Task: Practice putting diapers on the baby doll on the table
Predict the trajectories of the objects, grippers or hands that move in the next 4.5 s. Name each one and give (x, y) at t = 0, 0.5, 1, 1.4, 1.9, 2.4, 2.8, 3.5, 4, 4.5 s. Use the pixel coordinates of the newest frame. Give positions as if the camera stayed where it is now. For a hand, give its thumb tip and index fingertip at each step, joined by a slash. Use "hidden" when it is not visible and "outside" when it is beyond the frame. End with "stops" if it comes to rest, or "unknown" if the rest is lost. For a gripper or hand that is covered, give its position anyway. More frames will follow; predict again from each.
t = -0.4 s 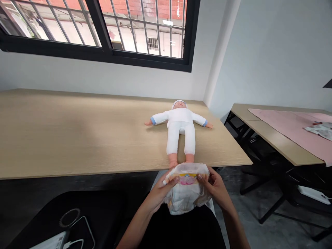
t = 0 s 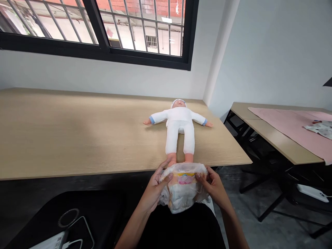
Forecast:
baby doll in white outfit: (180, 124) (180, 124) (180, 124) (180, 124) (180, 123) (179, 122) (177, 121) (176, 119) (178, 110) (180, 111)
white diaper with colorful print: (183, 186) (182, 186) (182, 185) (182, 185) (185, 183) (201, 172) (261, 118) (207, 147) (183, 147) (179, 137)
left hand: (173, 173)/(171, 158) (170, 172)/(166, 157) (166, 173)/(160, 156) (160, 170)/(156, 156) (167, 161)/(172, 157) (177, 150)/(180, 158) (174, 152)/(181, 155) (167, 129)/(181, 132) (173, 75)/(192, 76) (179, 76)/(198, 81)
right hand: (197, 175)/(195, 172) (197, 174)/(195, 170) (197, 174)/(195, 170) (199, 171)/(197, 171) (201, 173)/(197, 160) (218, 157)/(217, 154) (305, 86)/(313, 82) (214, 170)/(199, 159) (195, 166)/(180, 155) (187, 151)/(173, 143)

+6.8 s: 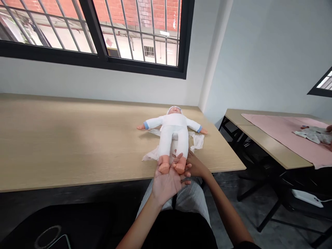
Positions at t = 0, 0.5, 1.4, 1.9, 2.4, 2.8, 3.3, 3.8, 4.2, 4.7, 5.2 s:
baby doll in white outfit: (174, 129) (173, 129) (173, 129) (173, 129) (173, 129) (173, 129) (175, 127) (174, 117) (174, 116) (176, 112) (174, 118)
white diaper with colorful print: (172, 148) (173, 150) (171, 149) (171, 141) (170, 147) (174, 147) (174, 153) (176, 136) (174, 133) (174, 135) (172, 136)
left hand: (166, 157)/(183, 154) (165, 174)/(177, 166) (149, 147)/(149, 152) (152, 152)/(155, 158) (156, 158)/(156, 154) (169, 161)/(162, 146) (161, 155)/(161, 143) (168, 135)/(170, 130) (168, 132)/(169, 127) (163, 131)/(166, 126) (159, 139)/(164, 131)
right hand: (177, 168)/(173, 159) (187, 161)/(185, 158) (188, 157)/(186, 152) unknown

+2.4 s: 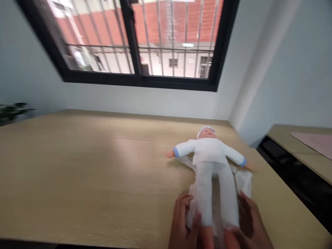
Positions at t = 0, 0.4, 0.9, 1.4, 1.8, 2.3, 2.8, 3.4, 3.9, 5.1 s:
baby doll in white outfit: (212, 163) (215, 163) (216, 160) (211, 141) (210, 139) (212, 136) (210, 143) stops
white diaper with colorful print: (216, 197) (222, 198) (221, 204) (217, 172) (213, 166) (215, 171) (213, 172) (218, 175) (218, 175) (217, 172)
left hand: (200, 215)/(195, 201) (221, 228)/(206, 194) (208, 215)/(202, 186) (210, 174)/(209, 162) (209, 168)/(206, 156) (204, 169)/(204, 157) (199, 180)/(202, 164) (206, 183)/(203, 162) (208, 183)/(204, 162) (211, 177)/(205, 165)
right hand: (233, 228)/(242, 196) (230, 223)/(216, 212) (244, 217)/(230, 209) (232, 179)/(220, 174) (223, 167)/(225, 148) (227, 166)/(228, 147) (225, 173)/(224, 153) (230, 172)/(227, 153) (227, 172)/(227, 153) (230, 166)/(223, 157)

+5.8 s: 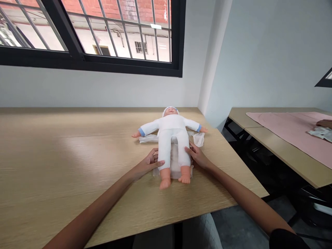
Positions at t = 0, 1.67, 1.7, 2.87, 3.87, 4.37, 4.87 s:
left hand: (165, 160)/(164, 151) (167, 161)/(167, 152) (167, 160)/(166, 151) (156, 159)/(161, 145) (169, 149)/(165, 131) (169, 137)/(165, 124) (168, 140)/(164, 127)
right hand: (185, 148)/(182, 143) (185, 146)/(184, 137) (185, 146)/(184, 136) (189, 153)/(180, 139) (186, 161)/(179, 162) (188, 164)/(180, 161) (189, 162)/(181, 163)

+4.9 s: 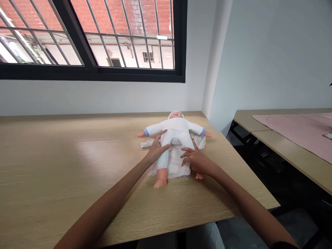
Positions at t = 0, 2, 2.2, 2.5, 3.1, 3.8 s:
baby doll in white outfit: (175, 132) (177, 134) (177, 134) (176, 135) (177, 142) (177, 142)
white diaper with colorful print: (176, 158) (178, 134) (178, 135) (177, 137) (179, 144) (178, 144)
left hand: (170, 144)/(167, 131) (171, 131)/(167, 134) (171, 133)/(169, 135) (169, 131)/(167, 136) (168, 141)/(164, 143) (168, 144)/(164, 144)
right hand: (192, 166)/(184, 167) (188, 126)/(186, 127) (188, 127)/(189, 130) (188, 130)/(188, 132) (190, 138)/(189, 138) (189, 140)/(194, 135)

